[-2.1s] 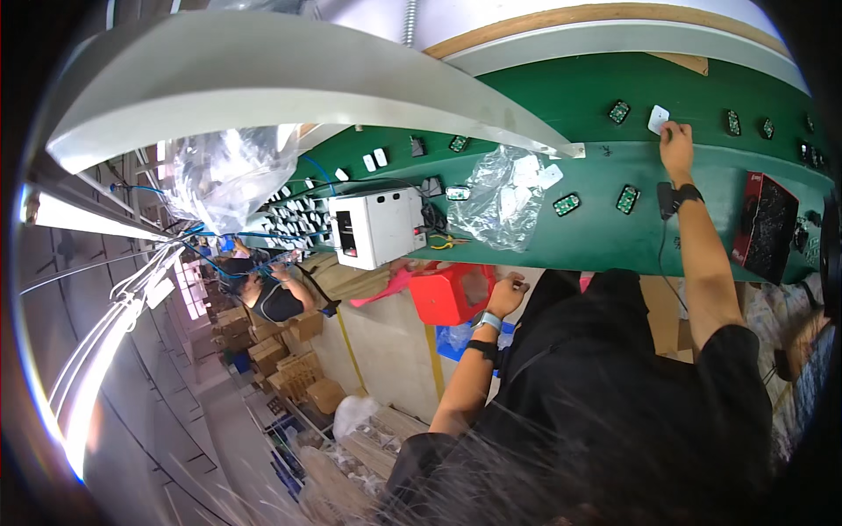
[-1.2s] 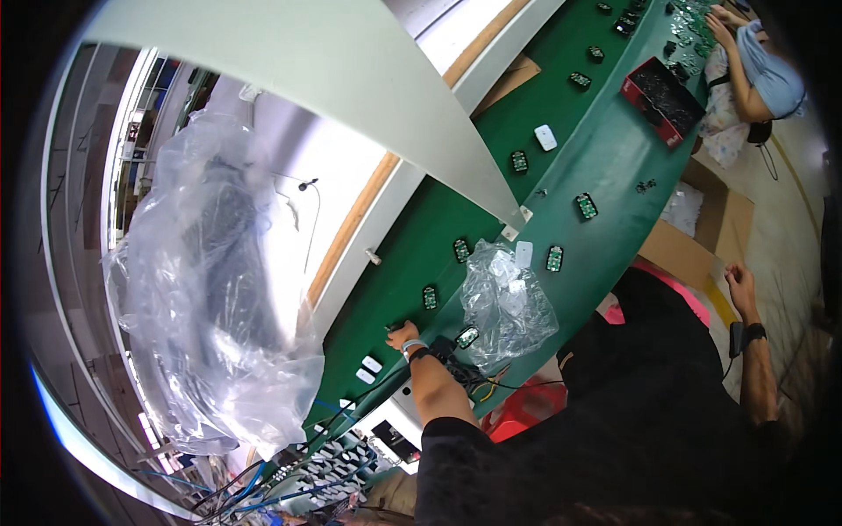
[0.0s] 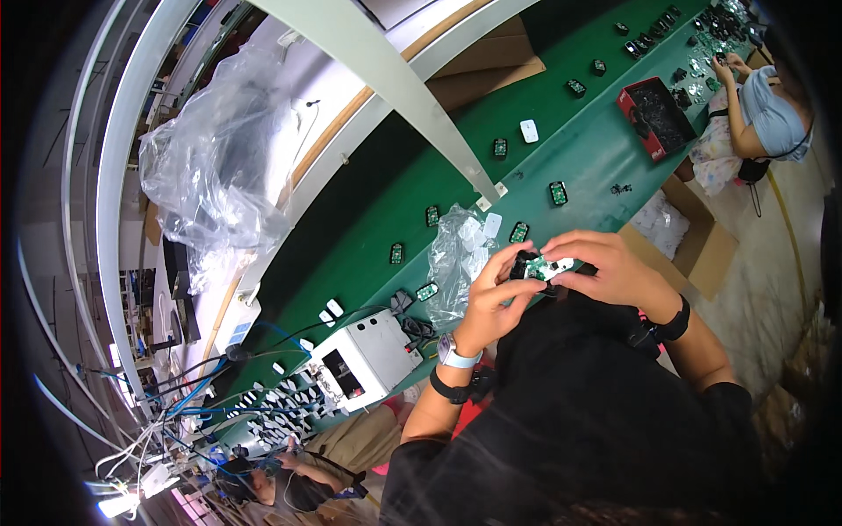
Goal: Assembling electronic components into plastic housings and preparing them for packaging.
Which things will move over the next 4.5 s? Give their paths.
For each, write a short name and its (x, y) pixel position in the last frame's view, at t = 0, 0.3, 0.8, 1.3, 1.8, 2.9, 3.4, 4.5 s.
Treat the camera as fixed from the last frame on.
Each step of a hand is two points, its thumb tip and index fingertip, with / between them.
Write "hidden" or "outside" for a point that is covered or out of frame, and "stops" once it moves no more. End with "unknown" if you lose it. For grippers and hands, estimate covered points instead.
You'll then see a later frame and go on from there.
black housing with circuit board: (539, 268) (521, 292) (485, 312) (484, 305) (478, 281) (543, 248) (571, 233) (562, 238)
left hand: (535, 290)/(545, 282) (525, 321)/(517, 301) (496, 331)/(455, 304) (495, 328)/(455, 298) (473, 301)/(447, 259) (546, 261)/(534, 230) (577, 243)/(562, 217) (518, 248)/(503, 232)
right hand: (560, 281)/(553, 260) (545, 301)/(541, 284) (504, 325)/(495, 309) (509, 308)/(492, 300) (500, 295)/(490, 287) (564, 263)/(566, 256) (593, 235)/(597, 227) (630, 194)/(631, 191)

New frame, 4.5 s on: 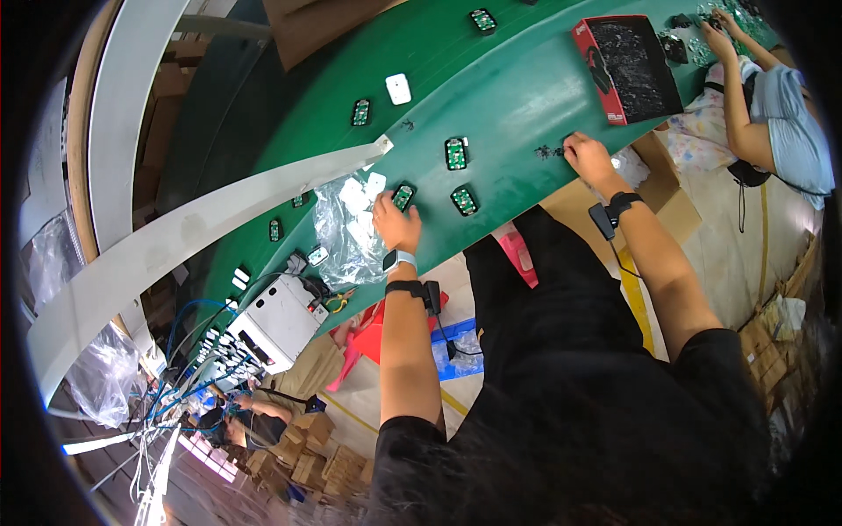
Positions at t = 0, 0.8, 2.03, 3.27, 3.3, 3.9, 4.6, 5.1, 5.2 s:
black housing with circuit board: (403, 196) (429, 212) (431, 206) (431, 206) (431, 206) (430, 203) (448, 330) (513, 323) (533, 310)
white plastic cover: hidden hidden (424, 253) (489, 275) (492, 273) (594, 213) (525, 262) (541, 274) (541, 271)
left hand: (410, 208)/(391, 190) (438, 223)/(425, 214) (444, 272)/(417, 230) (478, 288)/(484, 262) (481, 284)/(489, 257) (442, 211)/(417, 197) (463, 354)/(407, 277) (542, 345)/(503, 289) (547, 334)/(514, 273)
right hand: (569, 150)/(570, 147) (574, 137)/(576, 132) (461, 265)/(462, 254) (514, 327)/(502, 262) (517, 328)/(503, 257) (623, 242)/(582, 160) (576, 305)/(494, 230) (569, 336)/(541, 251) (567, 339)/(549, 259)

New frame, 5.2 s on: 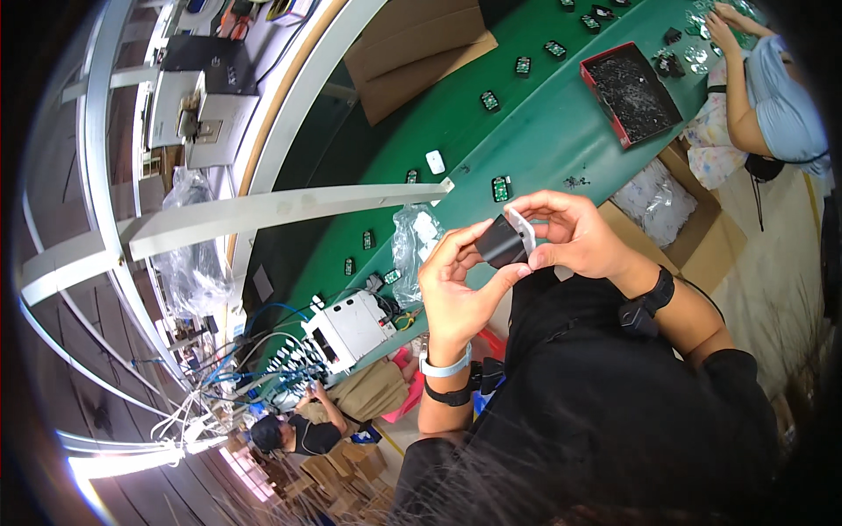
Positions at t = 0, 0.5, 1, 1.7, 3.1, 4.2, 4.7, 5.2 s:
black housing with circuit board: (501, 242) (503, 249) (464, 269) (424, 263) (365, 243) stops
white plastic cover: (522, 234) (518, 244) (496, 266) (430, 266) (363, 242) stops
black housing with circuit board: (349, 266) (349, 266) (349, 266) (349, 266) (358, 255) (395, 254) (389, 260) (389, 260)
black housing with circuit board: (367, 239) (367, 239) (367, 239) (367, 239) (370, 237) (406, 249) (398, 257) (398, 257)
left hand: (522, 270)/(490, 221) (527, 281)/(498, 224) (497, 287)/(463, 237) (437, 268)/(424, 254) (433, 347)/(433, 344) (423, 289)/(421, 285) (464, 254)/(466, 247) (446, 232)/(436, 226)
right hand: (529, 264)/(507, 208) (528, 280)/(513, 223) (498, 308)/(478, 248) (434, 272)/(422, 256) (365, 260)/(356, 248) (416, 259)/(394, 251) (478, 275)/(468, 266) (575, 247)/(570, 240)

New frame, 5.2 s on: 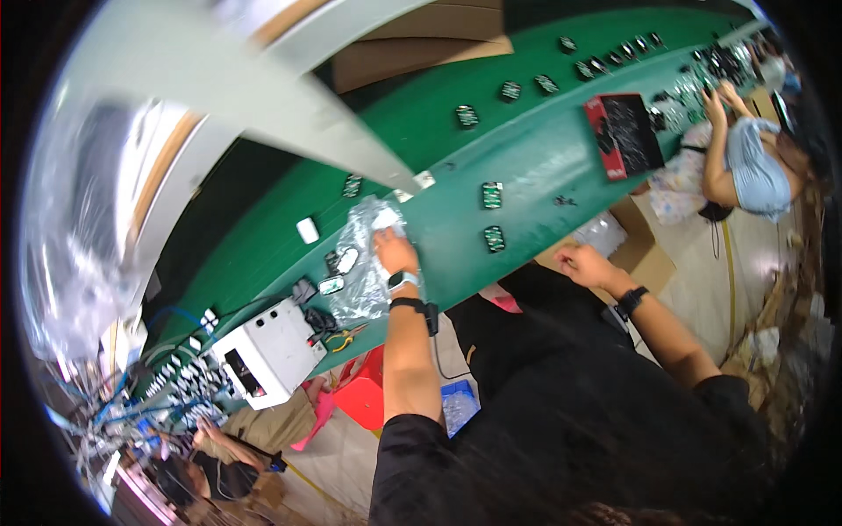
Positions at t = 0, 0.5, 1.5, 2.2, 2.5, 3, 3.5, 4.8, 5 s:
black housing with circuit board: (330, 284) (330, 284) (330, 284) (330, 284) (330, 284) (330, 284) (330, 284) (350, 306) (440, 320)
white plastic cover: (383, 224) (380, 234) (500, 256) (564, 251) (579, 255) (575, 265) (537, 265) (534, 249) (502, 288)
left hand: (402, 238)/(390, 229) (406, 253)/(400, 246) (502, 234)/(520, 222) (602, 264)/(598, 220) (608, 275)/(602, 229) (604, 284)/(594, 243) (546, 271)/(546, 253) (370, 309)/(330, 299) (462, 333)/(402, 304)
right hand: (564, 265)/(558, 258) (574, 196)/(577, 193) (572, 225)/(572, 220) (631, 247)/(646, 232) (631, 255)/(648, 242) (619, 255)/(628, 235) (571, 283)/(550, 231) (560, 257)/(503, 217) (552, 290)/(466, 264)

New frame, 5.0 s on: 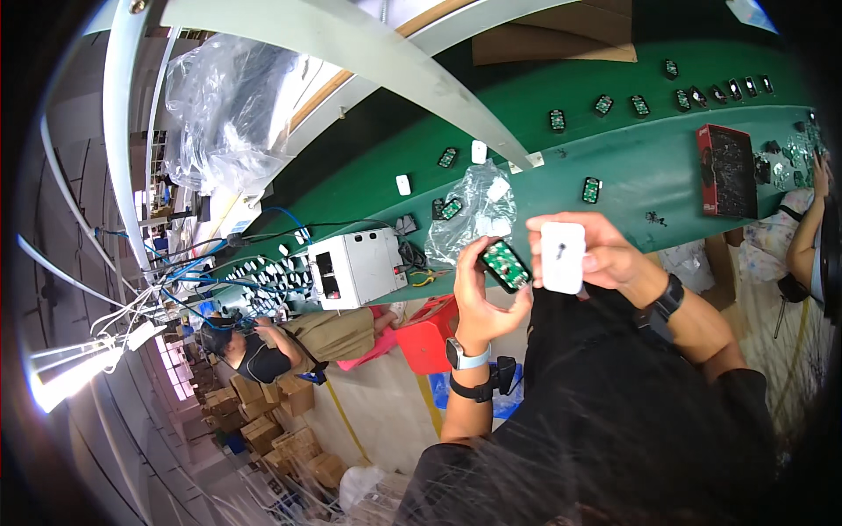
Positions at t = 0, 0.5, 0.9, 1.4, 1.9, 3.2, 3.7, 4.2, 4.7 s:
black housing with circuit board: (505, 266) (634, 278) (645, 260) (596, 268) (533, 247) (408, 186) stops
white plastic cover: (562, 256) (631, 257) (628, 253) (596, 267) (538, 257) (407, 185) stops
black housing with circuit board: (408, 224) (408, 224) (408, 224) (408, 224) (408, 224) (407, 223) (428, 232) (540, 224) (554, 229)
left hand: (520, 285)/(480, 240) (614, 311)/(620, 251) (623, 291)/(654, 243) (609, 297)/(598, 239) (545, 278)/(522, 232) (434, 225)/(420, 216) (440, 235)/(420, 223) (536, 240)/(535, 229) (562, 250)/(555, 232)
right hand: (591, 261)/(535, 221) (662, 279)/(640, 214) (652, 279)/(643, 220) (613, 277)/(604, 237) (547, 263)/(544, 235) (544, 241)/(544, 234) (650, 249)/(652, 246) (662, 230)/(664, 228) (663, 235)/(664, 230)

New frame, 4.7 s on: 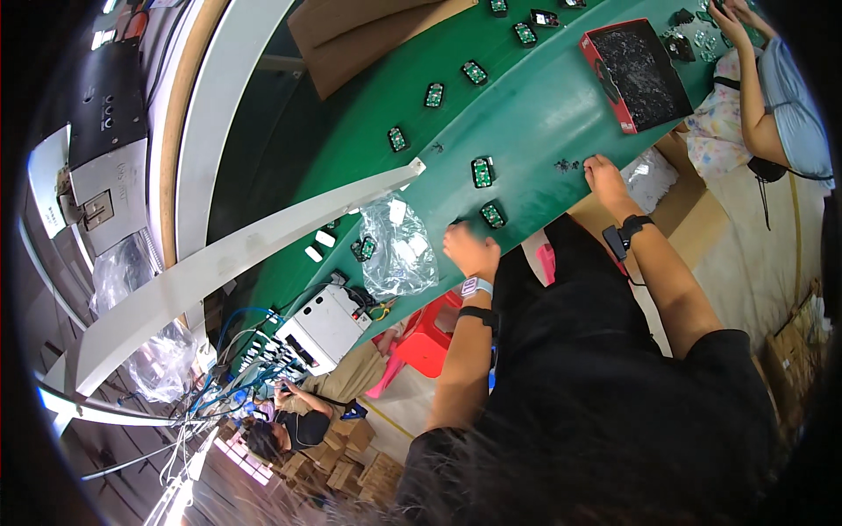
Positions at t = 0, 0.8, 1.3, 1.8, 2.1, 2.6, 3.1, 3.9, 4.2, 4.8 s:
white plastic cover: hidden (407, 246) (424, 237) (426, 216) (460, 257) (469, 301) (504, 307) (495, 279) (519, 251) (530, 259)
white plastic cover: hidden (422, 241) (436, 242) stops
left hand: (482, 240)/(465, 227) (419, 247)/(402, 245) (436, 243)/(415, 240) (435, 225)/(429, 227) (457, 267)/(444, 267) (484, 314)/(490, 293) (518, 313)/(515, 296) (474, 281)/(490, 265) (470, 248)/(454, 240) (475, 235)/(454, 217)
right hand: (588, 170)/(587, 164) (613, 190)/(612, 186) (589, 194)/(589, 190) (571, 199)/(571, 196) (502, 260)/(500, 259) (497, 313)/(497, 312) (527, 305)/(527, 305) (503, 307)/(477, 252) (533, 271)/(503, 204) (549, 276)/(521, 215)

